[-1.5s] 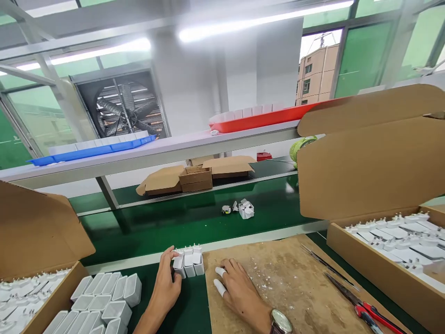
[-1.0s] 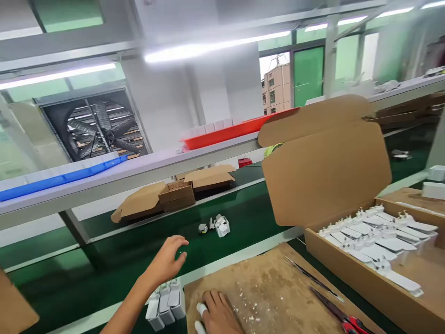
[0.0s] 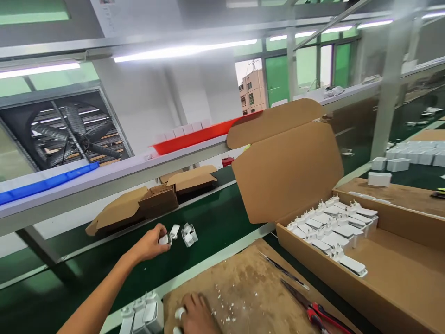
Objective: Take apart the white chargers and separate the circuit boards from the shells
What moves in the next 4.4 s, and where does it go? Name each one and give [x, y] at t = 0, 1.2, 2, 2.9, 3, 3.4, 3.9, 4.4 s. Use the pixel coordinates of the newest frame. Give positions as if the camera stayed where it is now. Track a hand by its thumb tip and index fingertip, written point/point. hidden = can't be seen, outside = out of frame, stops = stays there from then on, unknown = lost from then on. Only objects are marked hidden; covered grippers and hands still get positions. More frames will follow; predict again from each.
circuit board with white plug cap: [166, 238] outside [183, 332] outside outside outside outside outside
left hand: [171, 246]/[167, 239] outside outside outside outside outside outside outside

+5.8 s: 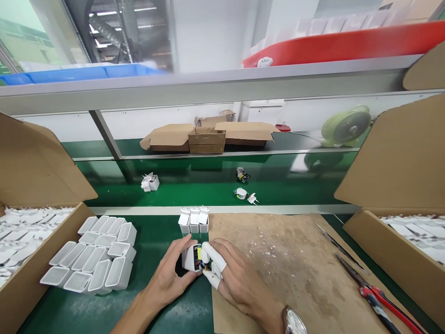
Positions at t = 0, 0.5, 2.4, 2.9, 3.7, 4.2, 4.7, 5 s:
circuit board with white plug cap: [202, 257] [202, 257] hidden hidden [193, 259] [192, 256] [192, 263] [192, 261]
white charger shell: [191, 258] [191, 258] hidden hidden [197, 267] [194, 264] [194, 270] [195, 266]
circuit board with white plug cap: [242, 174] [242, 174] [211, 173] [237, 187] [281, 231] stops
green circuit board with white pad and plug cap: [241, 194] [241, 194] [241, 194] [240, 190] [271, 236] stops
right hand: [219, 269]/[205, 253] [222, 272]/[205, 250] [207, 180]/[208, 174] [233, 190]/[234, 182] [221, 270]/[214, 247] [201, 272]/[192, 269] [202, 279]/[196, 271] [201, 275]/[194, 264]

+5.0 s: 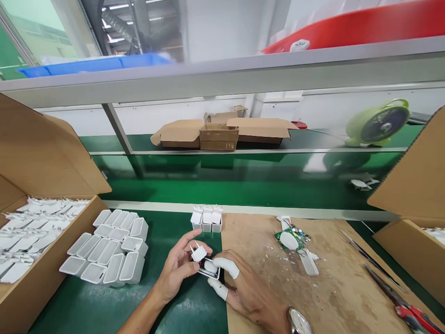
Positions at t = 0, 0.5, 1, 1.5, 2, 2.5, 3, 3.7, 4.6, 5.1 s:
circuit board with white plug cap: [207, 263] [211, 258] [216, 255] [209, 250] [214, 256] [204, 258] [206, 256] [208, 253] [210, 250] [211, 250]
white charger shell: [209, 269] [213, 268] [211, 262] [210, 262] [214, 263] [208, 259] [211, 259] [212, 260] [212, 257] [212, 261]
left hand: [199, 263]/[201, 232] [210, 265]/[221, 261] [182, 251]/[182, 230] [193, 258]/[195, 235] [204, 257]/[209, 251] [185, 247]/[195, 238] [210, 271]/[199, 232] [201, 263]/[216, 249] [202, 260]/[209, 249] [210, 269]/[204, 242]
right hand: [215, 279]/[208, 267] [220, 280]/[208, 269] [217, 278]/[206, 266] [218, 271]/[206, 261] [229, 282]/[211, 273] [217, 271]/[202, 262] [226, 276]/[208, 256] [226, 279]/[207, 266] [220, 266]/[211, 248] [217, 265]/[208, 251]

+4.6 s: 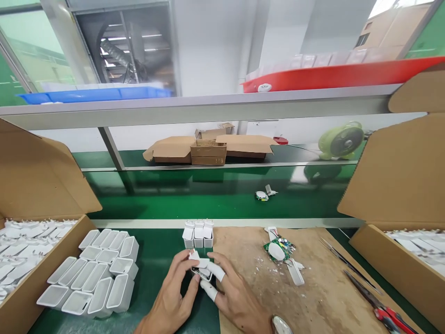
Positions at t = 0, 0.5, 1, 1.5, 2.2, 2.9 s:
circuit board with white plug cap: [200, 265] [202, 265] [211, 276] [209, 255] [204, 273] [209, 229]
white charger shell: [202, 272] [203, 276] [202, 285] [202, 274] [207, 279] [209, 240]
left hand: [192, 276]/[199, 264] [201, 285]/[194, 257] [210, 296]/[190, 256] [205, 286]/[199, 255] [200, 287]/[209, 264] [184, 245]/[171, 218]

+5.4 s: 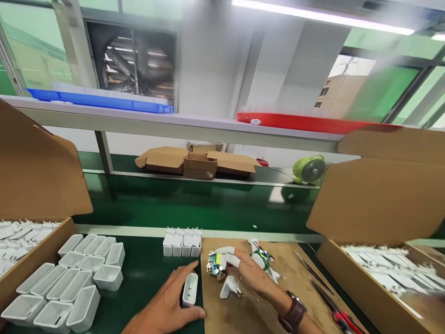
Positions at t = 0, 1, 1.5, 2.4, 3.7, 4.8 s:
circuit board with white plug cap: [216, 264] [201, 270] [204, 270] [207, 272] [211, 270] [213, 274]
white charger shell: [190, 289] [185, 274] [186, 271] [189, 274] [191, 273] [196, 276]
left hand: [197, 314]/[195, 263] [181, 289]/[181, 251] [180, 282]/[182, 251] [180, 283]/[186, 254] [180, 282]/[187, 256] [187, 287]/[194, 263]
right hand: [223, 254]/[219, 263] [208, 280]/[204, 257] [209, 287]/[205, 261] [208, 289]/[204, 263] [211, 289]/[204, 265] [208, 298]/[205, 266]

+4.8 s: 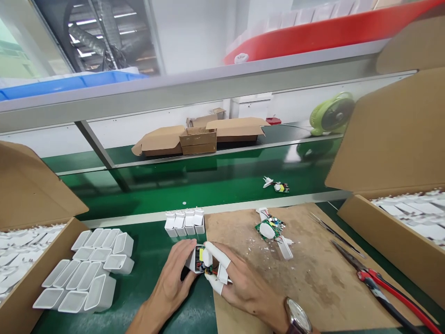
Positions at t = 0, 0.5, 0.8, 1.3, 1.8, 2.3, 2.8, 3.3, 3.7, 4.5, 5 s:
circuit board with white plug cap: [204, 259] [204, 261] [205, 262] [195, 265] [192, 263] [188, 260] [187, 258] [192, 253] [196, 244] [193, 253] [196, 248]
white charger shell: [193, 259] [193, 261] [195, 262] [199, 267] [196, 266] [193, 265] [189, 262] [196, 260] [192, 253] [195, 260] [195, 255]
circuit board with white plug cap: [280, 186] [280, 186] [280, 186] [280, 186] [249, 191] [252, 211] [256, 231] stops
left hand: [194, 265]/[196, 243] [195, 266]/[197, 244] [196, 269]/[199, 247] [198, 277]/[201, 249] unknown
right hand: [214, 274]/[205, 246] [214, 273]/[205, 244] [211, 274]/[207, 241] [230, 233]/[227, 209] [245, 192]/[246, 187] [237, 249]/[227, 235] [197, 272]/[185, 265] [215, 275]/[199, 269] [205, 264]/[190, 258] [215, 274]/[204, 271] [215, 269]/[199, 262]

